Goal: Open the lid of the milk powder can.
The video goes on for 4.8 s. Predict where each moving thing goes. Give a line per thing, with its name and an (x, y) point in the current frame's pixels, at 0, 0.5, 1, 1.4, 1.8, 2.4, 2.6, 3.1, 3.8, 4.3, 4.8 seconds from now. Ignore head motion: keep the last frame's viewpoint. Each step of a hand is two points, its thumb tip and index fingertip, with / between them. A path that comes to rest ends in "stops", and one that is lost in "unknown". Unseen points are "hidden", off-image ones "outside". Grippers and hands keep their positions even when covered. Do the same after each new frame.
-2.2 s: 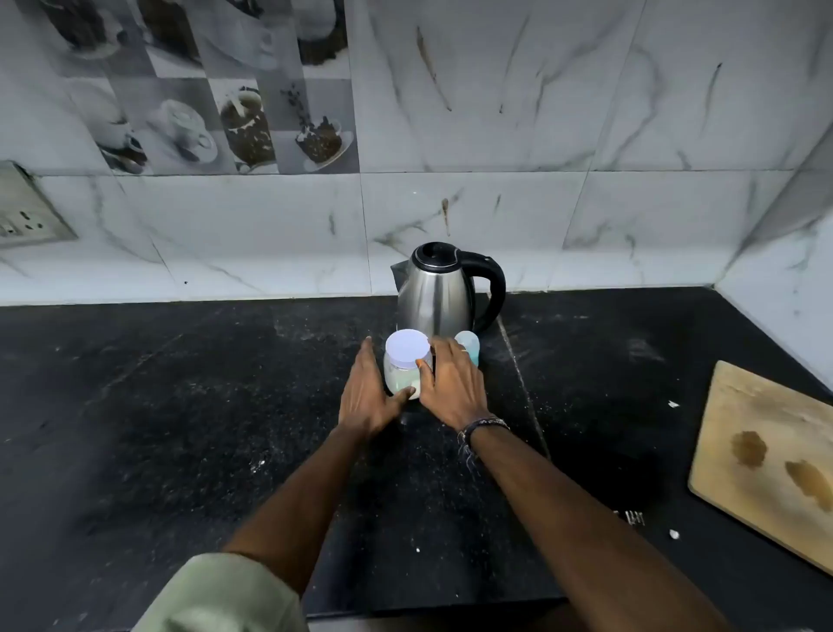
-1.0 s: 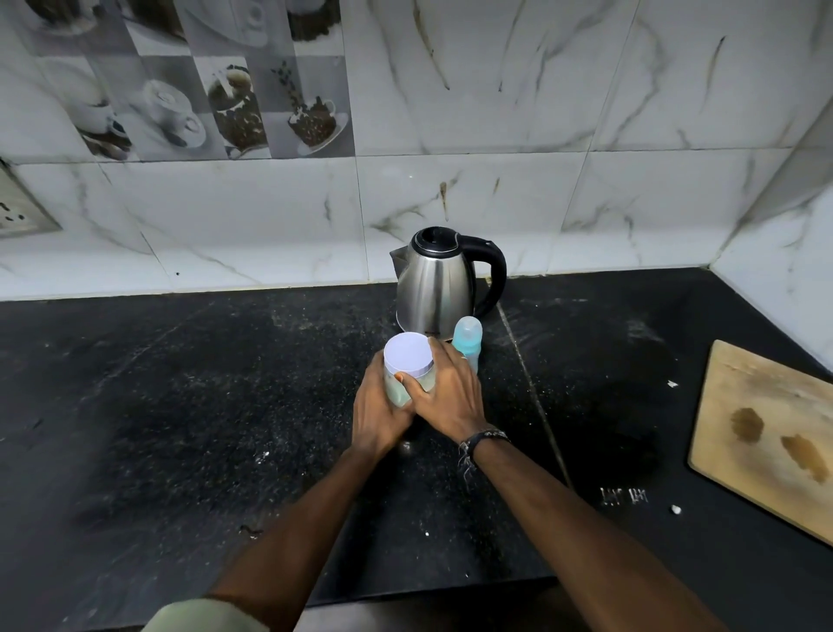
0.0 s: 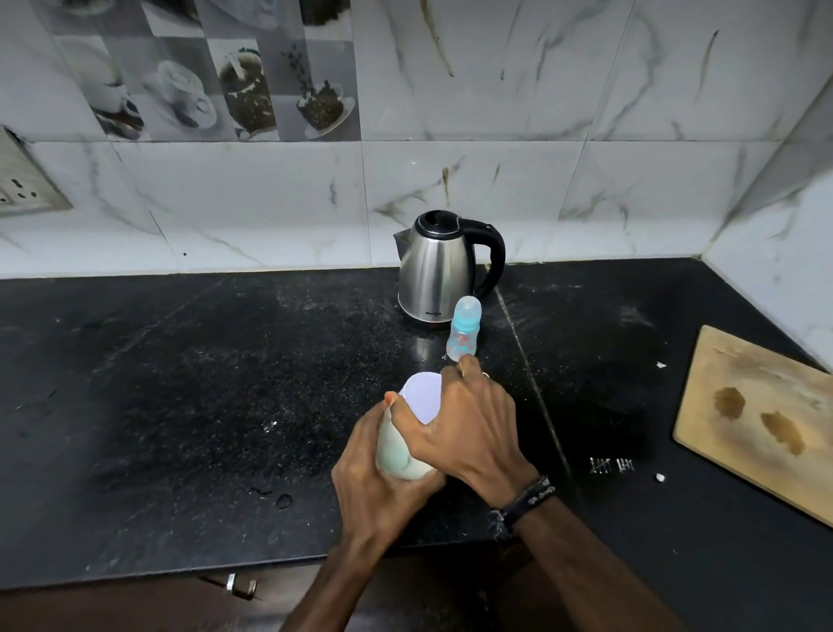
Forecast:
clear milk powder jar: (401, 446) (402, 457) (400, 451) (403, 448) (400, 450) (395, 444) (389, 436) (390, 439) (365, 433) (338, 438) (340, 437)
lavender jar lid: (420, 395) (412, 410) (408, 398) (409, 398) (410, 406) (405, 394) (398, 389) (396, 389) (434, 393) (406, 432) (400, 443)
left hand: (444, 463)/(390, 395) (438, 484)/(407, 416) (442, 474)/(405, 417) (442, 469)/(399, 406) (439, 473)/(393, 403) (432, 462)/(387, 396) (426, 454)/(377, 389) (430, 455)/(381, 393) (393, 463)/(339, 408) (370, 465)/(322, 419) (370, 461)/(330, 416)
right hand: (388, 397)/(444, 397) (389, 427)/(412, 395) (376, 410)/(423, 385) (373, 391)/(419, 362) (382, 437)/(378, 361) (377, 416)/(380, 349) (372, 397)/(404, 362) (358, 410)/(400, 361) (430, 425)/(440, 382) (403, 466)/(417, 456) (399, 469)/(412, 458)

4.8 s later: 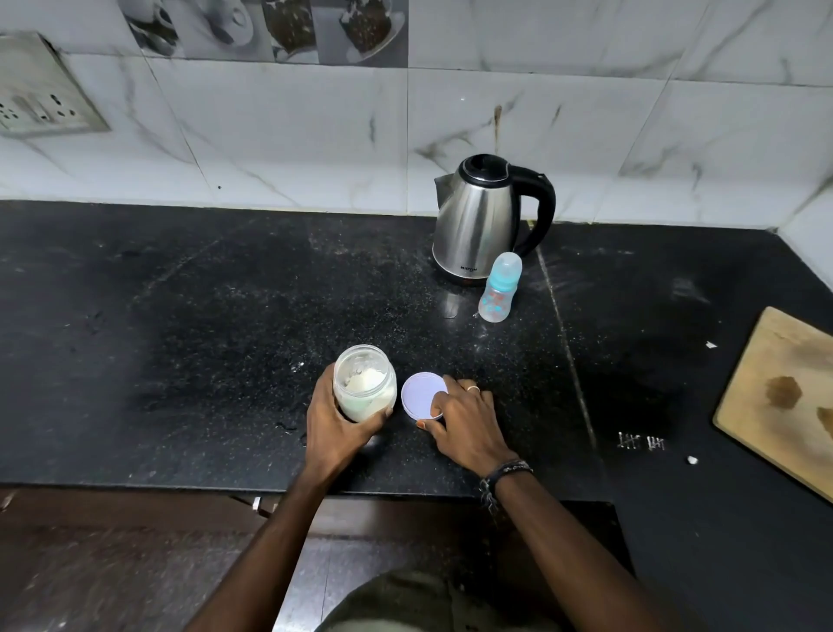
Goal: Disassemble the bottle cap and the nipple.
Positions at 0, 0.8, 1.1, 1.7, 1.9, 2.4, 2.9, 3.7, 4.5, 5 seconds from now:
clear baby bottle: (496, 301) (496, 301) (496, 301) (505, 299) (510, 309) (495, 380) (491, 403) (490, 410) (475, 406) (475, 408)
clear dome bottle cap: (508, 265) (508, 265) (508, 265) (511, 265) (520, 272) (509, 335) (515, 352) (532, 337) (529, 350) (524, 356)
nipple with turquoise ring: (504, 278) (504, 278) (504, 278) (510, 278) (516, 285) (502, 352) (505, 369) (498, 377) (479, 373) (480, 374)
left hand: (393, 410)/(356, 363) (472, 344)/(405, 287) (505, 322)/(467, 277) (516, 318)/(501, 294) (514, 316)/(508, 302) (503, 382)/(495, 370) (510, 409)/(489, 371) (506, 416)/(499, 383) (497, 410)/(477, 381) (494, 413)/(475, 390)
right hand: (421, 421)/(435, 411) (494, 358)/(494, 355) (516, 306)/(526, 293) (497, 281)/(516, 258) (503, 289)/(523, 266) (487, 354)/(516, 316) (473, 345)/(521, 357) (513, 343)/(525, 320) (526, 366)/(540, 331) (524, 382)/(539, 341)

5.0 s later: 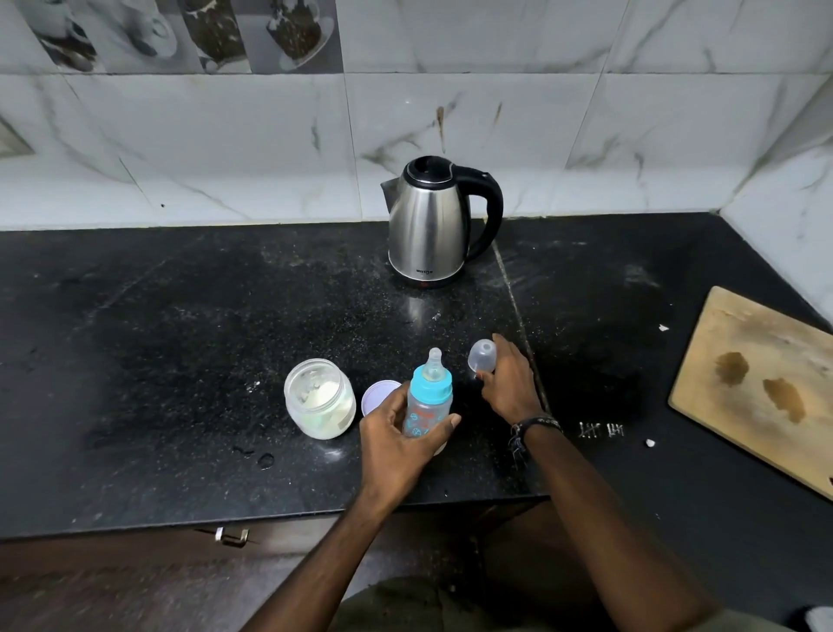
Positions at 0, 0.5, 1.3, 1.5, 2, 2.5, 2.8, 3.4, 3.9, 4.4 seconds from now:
clear baby bottle: (426, 416) (423, 412) (436, 432) (425, 428) (415, 425) (415, 422) (415, 421) (420, 411) (432, 406) (459, 396)
nipple with turquoise ring: (431, 379) (428, 374) (441, 379) (439, 384) (424, 381) (428, 375) (425, 379) (452, 354) (518, 365) (510, 372)
left hand: (450, 417)/(430, 395) (453, 411)/(426, 394) (453, 440)/(436, 410) (449, 436)/(428, 399) (444, 428)/(419, 391) (437, 428)/(419, 390) (439, 429)/(417, 393) (446, 429)/(422, 392) (455, 422)/(431, 388) (481, 413)/(456, 375)
right hand: (485, 381)/(497, 338) (435, 335)/(456, 358) (418, 384)/(457, 383) (430, 393)/(428, 363) (423, 395)/(423, 322) (403, 397)/(436, 311) (415, 405)/(426, 319) (444, 375)/(471, 311) (510, 383)/(535, 333) (509, 391)/(526, 342)

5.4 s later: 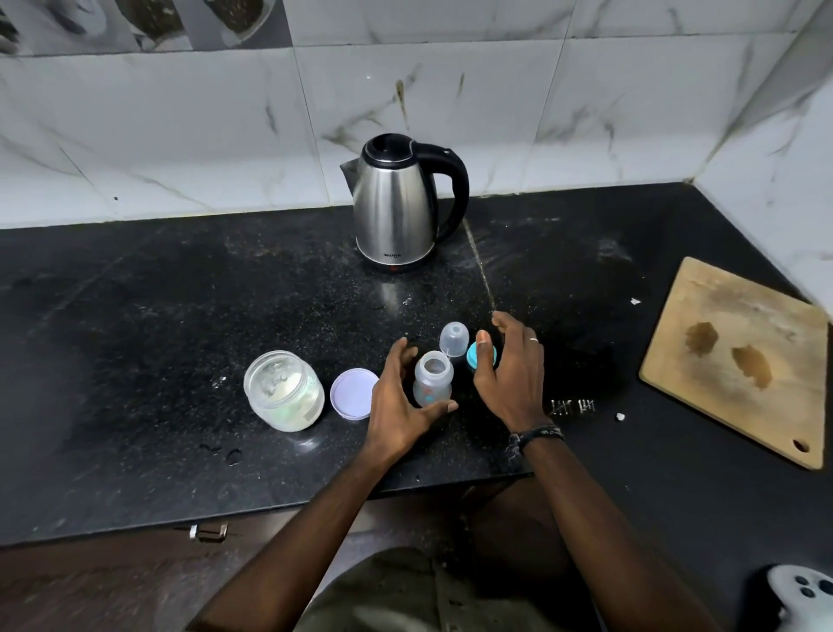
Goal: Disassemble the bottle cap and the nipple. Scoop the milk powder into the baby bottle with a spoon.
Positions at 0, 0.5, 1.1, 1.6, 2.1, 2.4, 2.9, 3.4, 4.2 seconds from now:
clear milk powder jar: (284, 392) (284, 392) (284, 392) (284, 391) (316, 391) (321, 393) (327, 396) (318, 384) (323, 383)
pale green measuring scoop: hidden hidden hidden hidden (329, 388) (332, 399) (320, 396) (306, 392) (312, 390)
left hand: (462, 406)/(404, 342) (385, 376)/(313, 321) (328, 413)/(235, 368) (321, 407)/(261, 371) (336, 408)/(293, 360) (343, 410)/(301, 363) (354, 416)/(306, 366) (346, 406)/(286, 362) (352, 405)/(294, 359)
right hand: (482, 338)/(494, 317) (449, 311)/(440, 303) (354, 345)/(345, 342) (337, 359)/(333, 360) (332, 395)/(333, 370) (342, 393)/(346, 380) (351, 399)/(357, 391) (317, 387)/(336, 385) (318, 383)/(334, 380)

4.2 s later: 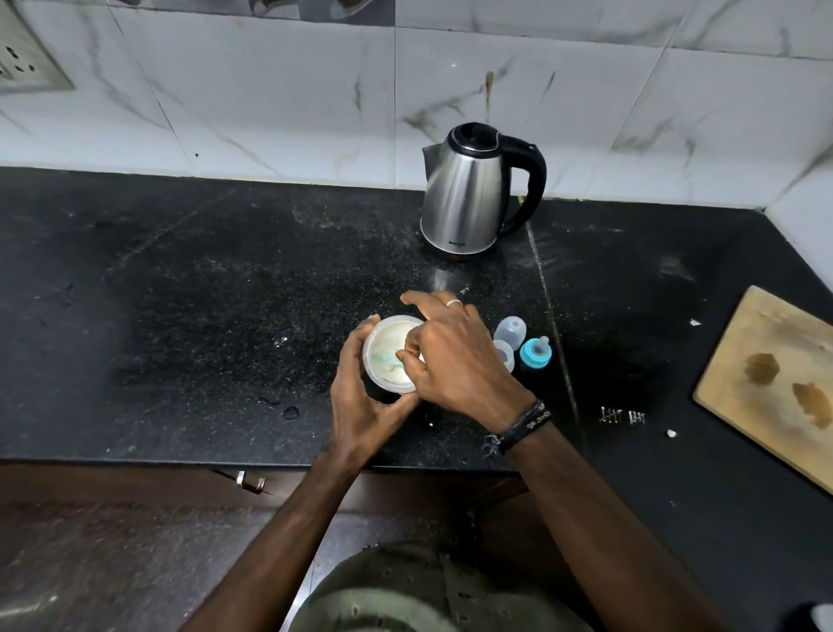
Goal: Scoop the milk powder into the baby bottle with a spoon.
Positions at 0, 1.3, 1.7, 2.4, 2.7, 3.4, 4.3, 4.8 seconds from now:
clear milk powder jar: (393, 354) (361, 356) (346, 362) stops
clear baby bottle: (502, 356) (502, 356) (502, 356) (502, 356) (502, 356) (504, 364) (472, 358) (471, 359)
pale green measuring scoop: (389, 358) (380, 339) (381, 330) (396, 316) (461, 308) (534, 336) (484, 340) (484, 341)
left hand: (418, 379)/(369, 328) (394, 378)/(344, 334) (383, 383)/(326, 342) (408, 373)/(321, 328) (481, 370)/(406, 305) (505, 384)/(485, 349) (475, 372)/(456, 330) (480, 373)/(463, 336)
right hand: (398, 353)/(409, 353) (416, 328)/(410, 337) (419, 325)/(409, 327) (440, 316)/(428, 313) (503, 312)/(490, 308) (575, 341)/(562, 334) (497, 342)/(503, 347) (495, 343)/(504, 352)

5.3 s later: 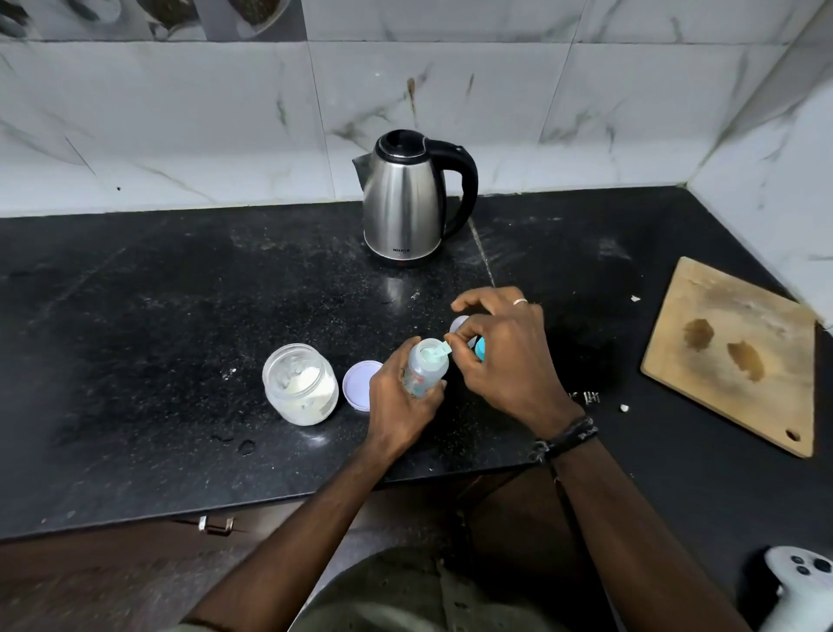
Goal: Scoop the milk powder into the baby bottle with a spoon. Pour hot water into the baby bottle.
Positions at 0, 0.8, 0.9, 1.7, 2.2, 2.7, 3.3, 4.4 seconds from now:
clear baby bottle: (424, 367) (454, 367) stops
pale green measuring scoop: (439, 351) (479, 330) (479, 329) (458, 318) (343, 318) (290, 382) hidden hidden
left hand: (441, 380)/(421, 342) (476, 380)/(451, 347) (477, 382)/(450, 349) (470, 388)/(415, 331) (344, 367)/(262, 326) (327, 400)/(264, 355) (322, 389)/(262, 346) (478, 392)/(443, 352)
right hand: (451, 341)/(460, 352) (519, 318)/(515, 328) (522, 321)/(514, 327) (501, 305)/(493, 315) (383, 294)/(383, 312) (299, 370)/(310, 370) (298, 330)/(315, 355) (476, 220)/(460, 238)

